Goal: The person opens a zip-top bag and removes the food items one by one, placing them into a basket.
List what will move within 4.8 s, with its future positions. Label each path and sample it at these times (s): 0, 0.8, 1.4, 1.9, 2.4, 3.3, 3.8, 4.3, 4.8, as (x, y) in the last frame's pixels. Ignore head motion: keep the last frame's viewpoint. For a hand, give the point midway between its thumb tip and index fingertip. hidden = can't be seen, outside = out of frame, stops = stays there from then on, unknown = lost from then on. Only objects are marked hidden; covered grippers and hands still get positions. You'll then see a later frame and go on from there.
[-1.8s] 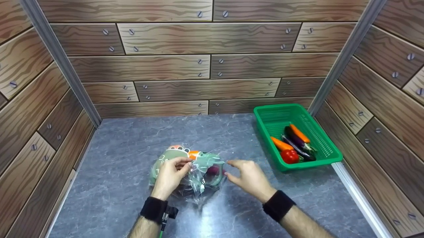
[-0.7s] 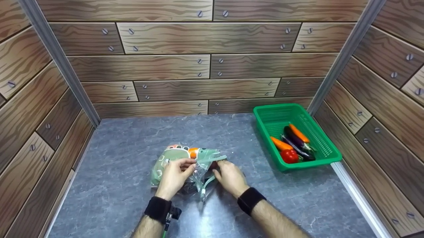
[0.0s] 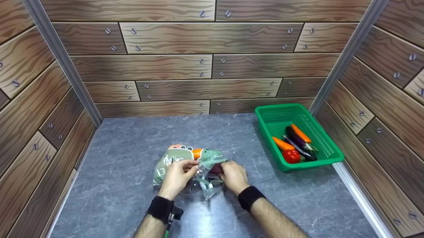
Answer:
clear zip-top bag with green print: (192, 173) (193, 187) (193, 190) (194, 189) (194, 189) (194, 188) (194, 186) (191, 178) (178, 165)
long magenta eggplant: (209, 171) (201, 186) (203, 185) (207, 181) (213, 176) (233, 158) (250, 141) (271, 127) (290, 123)
dark purple eggplant: hidden (192, 208) (197, 210) (202, 208) (201, 207) (199, 206) (198, 204) (197, 192) (187, 174)
orange carrot with green top: (196, 153) hidden hidden hidden hidden hidden hidden (182, 178) (176, 168)
left hand: (206, 168) (204, 169) (203, 169) (202, 168) (202, 168) (201, 167) (201, 164) (194, 147) (184, 126)
right hand: (228, 174) (221, 181) (220, 174) (228, 171) (237, 166) (259, 153) (276, 141) (296, 134) (313, 137)

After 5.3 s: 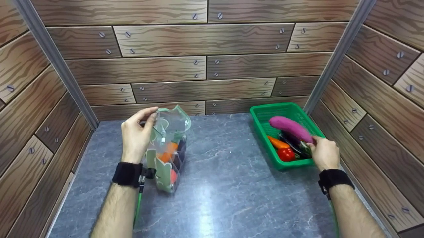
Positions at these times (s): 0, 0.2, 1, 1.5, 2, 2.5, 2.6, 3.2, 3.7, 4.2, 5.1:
clear zip-top bag with green print: (169, 149) (171, 146) (179, 149) (180, 151) (182, 152) (185, 155) (185, 156) (188, 160) (188, 162) (188, 165) (186, 167)
long magenta eggplant: (291, 128) (290, 136) (283, 134) (279, 134) stops
dark purple eggplant: (179, 154) (181, 154) (185, 167) (186, 167) (187, 168) (187, 170) (187, 171) (185, 175) (185, 177) (186, 178) (197, 170)
orange carrot with green top: (168, 153) (169, 150) (176, 156) (176, 156) (178, 157) (179, 158) (179, 159) (181, 159) (183, 161) (185, 163) (190, 164)
left hand: (165, 115) (164, 114) (176, 124) (178, 127) (180, 128) (184, 132) (185, 133) (188, 139) (191, 143) (195, 148) (200, 155)
right hand: (313, 142) (311, 146) (303, 145) (299, 144) (291, 134) (270, 136) (265, 137) (238, 150) (223, 159) (212, 162) (216, 170)

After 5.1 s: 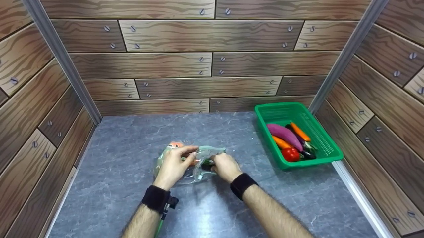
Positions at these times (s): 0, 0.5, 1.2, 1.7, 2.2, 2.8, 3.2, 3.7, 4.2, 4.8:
dark purple eggplant: (201, 168) (203, 169) (209, 169) (217, 168) (226, 166) (242, 158) (256, 147) (274, 130) (288, 128) (285, 136)
right hand: (219, 168) (219, 171) (223, 169) (237, 168) (248, 164) (262, 154) (277, 144) (295, 132) (309, 133) (301, 141)

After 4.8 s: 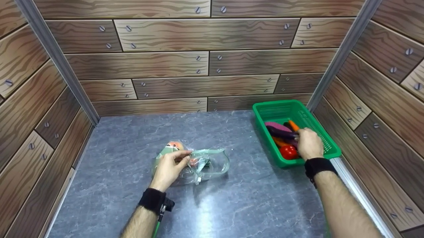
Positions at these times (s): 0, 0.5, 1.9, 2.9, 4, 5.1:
right hand: (299, 138) (294, 143) (266, 138) (233, 161) (217, 167) (215, 170)

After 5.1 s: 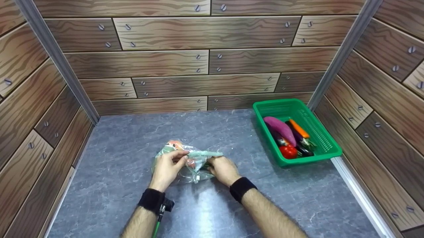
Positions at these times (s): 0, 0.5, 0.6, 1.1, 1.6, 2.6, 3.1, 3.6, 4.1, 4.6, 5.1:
orange carrot with green top: (189, 163) (190, 163) (190, 163) (192, 160) (200, 160) (217, 155) (231, 147) (248, 138) (265, 128) (280, 122) (296, 124)
right hand: (215, 169) (215, 170) (216, 169) (219, 165) (225, 163) (243, 154) (260, 146) (278, 137) (295, 131) (307, 129) (319, 133)

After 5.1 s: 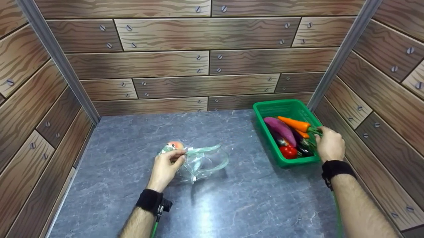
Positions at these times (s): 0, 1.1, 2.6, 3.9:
left hand: (193, 156) (193, 156) (193, 156) (172, 154)
right hand: (319, 134) (313, 138) (249, 148) (220, 169)

